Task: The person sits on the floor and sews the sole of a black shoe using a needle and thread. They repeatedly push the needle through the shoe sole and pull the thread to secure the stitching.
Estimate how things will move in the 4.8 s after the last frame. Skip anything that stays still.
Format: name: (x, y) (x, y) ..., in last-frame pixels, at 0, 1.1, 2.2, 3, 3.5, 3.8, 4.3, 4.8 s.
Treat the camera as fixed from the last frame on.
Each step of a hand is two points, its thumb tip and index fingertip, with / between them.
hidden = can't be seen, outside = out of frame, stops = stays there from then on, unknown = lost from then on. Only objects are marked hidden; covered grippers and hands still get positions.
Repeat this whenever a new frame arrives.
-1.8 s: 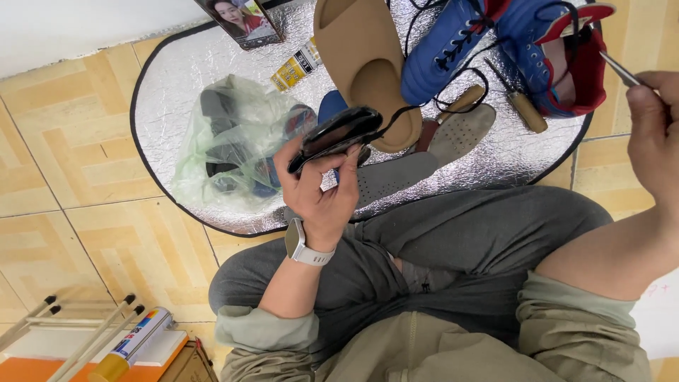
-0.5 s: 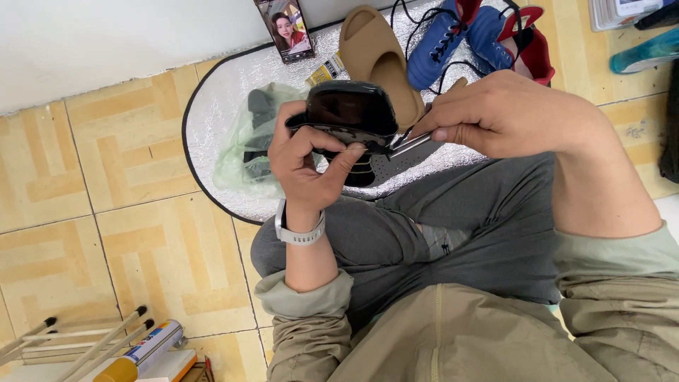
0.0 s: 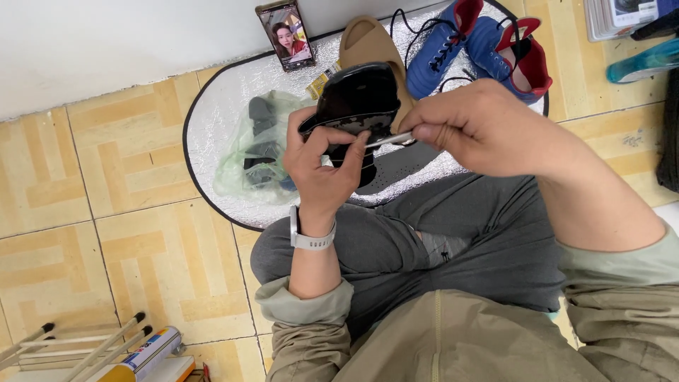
glossy black sandal: (355, 122) (388, 149) (406, 90) (412, 70) stops
metal tweezers: (395, 139) (412, 191) (457, 139) (474, 86) (451, 99) (451, 93) (479, 82) (467, 85)
left hand: (365, 136)/(350, 140) (382, 143)/(376, 167) (415, 101)/(389, 114) (419, 84)/(397, 95) (427, 77)/(405, 92) (431, 80)/(407, 95) (426, 84)/(402, 95) (427, 84)/(405, 94)
right hand: (428, 135)/(411, 136) (426, 180)/(424, 197) (463, 148)/(464, 138) (450, 89)/(449, 78) (443, 80)/(444, 77) (451, 71)/(453, 76) (445, 79)/(443, 74) (440, 86)/(436, 72)

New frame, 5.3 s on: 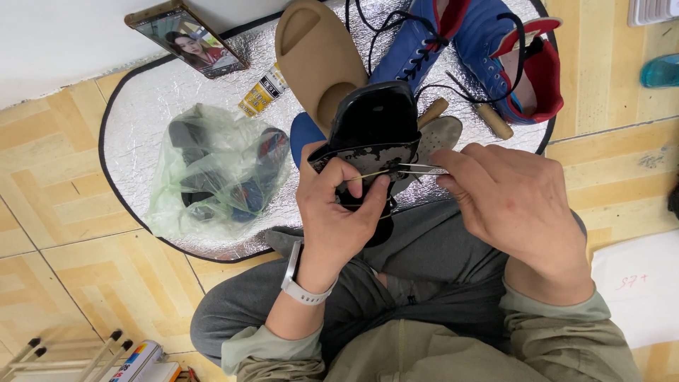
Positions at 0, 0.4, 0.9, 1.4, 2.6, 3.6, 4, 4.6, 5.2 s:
glossy black sandal: (371, 157) (380, 154) (366, 150) (357, 155) (370, 151) (376, 163) (383, 239) (384, 350) (399, 351)
metal tweezers: (424, 169) (413, 171) (403, 159) (399, 170) (406, 174) (405, 169) (408, 226) (409, 322) (421, 339)
left hand: (382, 183)/(353, 198) (385, 185)/(361, 197) (380, 170)/(355, 198) (361, 166)/(341, 216) (376, 160)/(346, 204) (380, 170)/(352, 206) (355, 244)/(362, 283) (400, 357)/(363, 378) (414, 356)/outside
right hand: (446, 172)/(439, 158) (441, 173)/(435, 161) (427, 153)/(426, 155) (410, 172)/(413, 157) (426, 170)/(417, 168) (424, 168)/(419, 177) (432, 229)/(427, 239) (432, 332)/(425, 328) (441, 350)/(432, 343)

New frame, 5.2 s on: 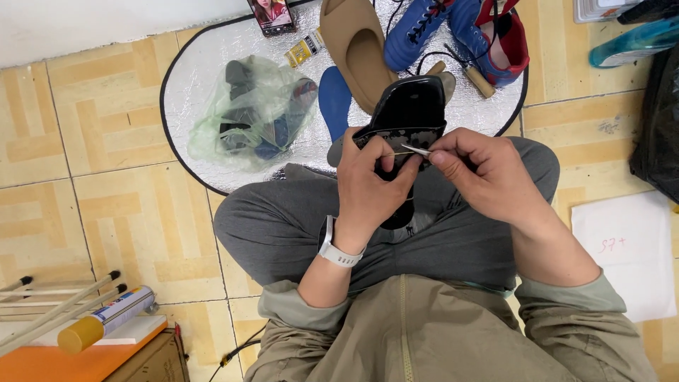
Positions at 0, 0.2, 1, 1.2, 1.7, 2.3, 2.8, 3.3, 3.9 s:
glossy black sandal: (403, 140) (409, 139) (409, 143) (411, 144) (403, 136) (409, 134) (391, 135) stops
metal tweezers: (419, 151) (421, 151) (469, 168) (449, 158) (420, 152) (414, 146) (450, 142) (430, 142) (422, 133)
left hand: (414, 152)/(385, 173) (421, 154)/(391, 174) (406, 155)/(381, 176) (406, 158)/(382, 177) (400, 154)/(380, 173) (407, 143)/(385, 175) (393, 148)/(372, 166) (394, 147)/(373, 165) (399, 139)/(373, 168)
right hand: (435, 153)/(428, 158) (439, 153)/(431, 158) (485, 177)/(484, 169) (472, 164)/(469, 157) (439, 160)/(440, 151) (428, 150)/(432, 148) (465, 150)/(465, 142) (442, 146)/(449, 141) (434, 135)/(433, 142)

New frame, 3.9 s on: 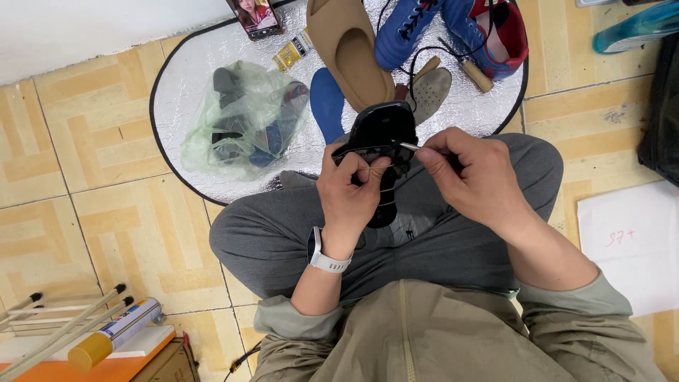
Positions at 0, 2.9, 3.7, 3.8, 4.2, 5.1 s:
glossy black sandal: (380, 151) (352, 146) (358, 123) (361, 120) (399, 90) (403, 99)
metal tweezers: (412, 147) (565, 172) (579, 94) (543, 89) (510, 94) (451, 113)
loose black shoelace: (420, 51) (595, 121) (458, 190) stops
left hand: (388, 154)/(363, 184) (354, 145)/(340, 164) (360, 133)/(349, 139) (363, 130)/(352, 134) (400, 97)/(382, 109) (401, 116)/(377, 118)
right hand: (423, 150)/(423, 156) (542, 198)/(541, 198) (564, 104)/(576, 114) (528, 96)/(545, 107) (498, 102)/(514, 107) (487, 92)/(455, 84)

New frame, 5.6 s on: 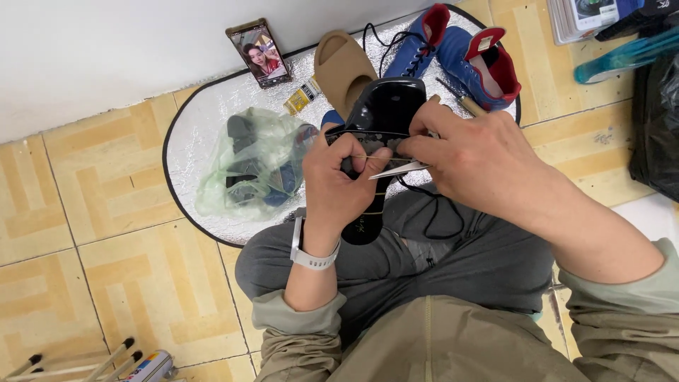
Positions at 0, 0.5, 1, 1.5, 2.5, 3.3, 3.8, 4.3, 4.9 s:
glossy black sandal: (377, 146) (366, 144) (360, 140) (363, 136) (362, 139) (367, 136) (371, 136) (368, 132) (373, 139)
metal tweezers: (398, 170) (392, 164) (413, 184) (384, 171) (423, 124) (388, 168) (398, 179) (404, 168) (450, 158)
left hand: (384, 155)/(358, 170) (372, 151)/(352, 170) (375, 142)/(344, 170) (381, 141)/(350, 174) (389, 140)/(349, 170) (381, 146)/(353, 158) (389, 144)/(357, 161) (386, 142)/(359, 167) (399, 144)/(357, 171)
right hand: (434, 152)/(413, 149) (417, 150)/(378, 127) (384, 161)/(387, 148) (395, 141)/(394, 141) (399, 136)/(396, 135) (391, 154)/(381, 151) (406, 166)/(387, 161) (402, 137)/(399, 140) (418, 142)/(415, 146)

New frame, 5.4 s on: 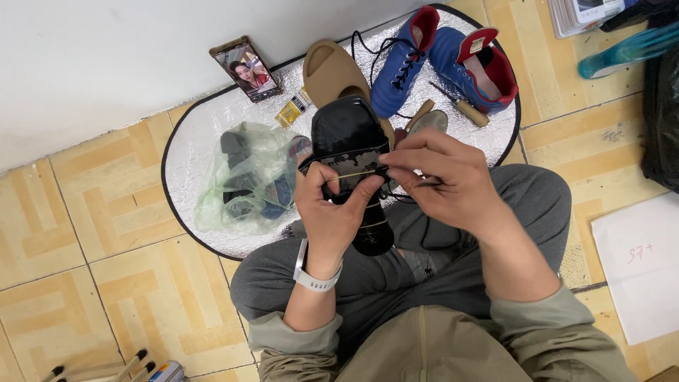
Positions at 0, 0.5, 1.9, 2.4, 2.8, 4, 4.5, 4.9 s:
metal tweezers: (430, 181) (385, 184) (417, 197) (430, 190) (379, 188) (421, 183) (419, 202) (428, 177)
left hand: (377, 173)/(337, 195) (378, 181)/(334, 202) (373, 183)/(329, 201) (367, 185)/(322, 202) (372, 186)/(332, 205) (376, 184)/(333, 201) (374, 184)/(333, 204) (384, 188)/(339, 201)
right hand: (393, 162)/(384, 160) (399, 149)/(385, 177) (388, 179)/(389, 182) (399, 169)/(383, 171) (403, 155)/(391, 182) (397, 163)/(389, 163) (394, 186)/(385, 184) (395, 180)/(396, 162)

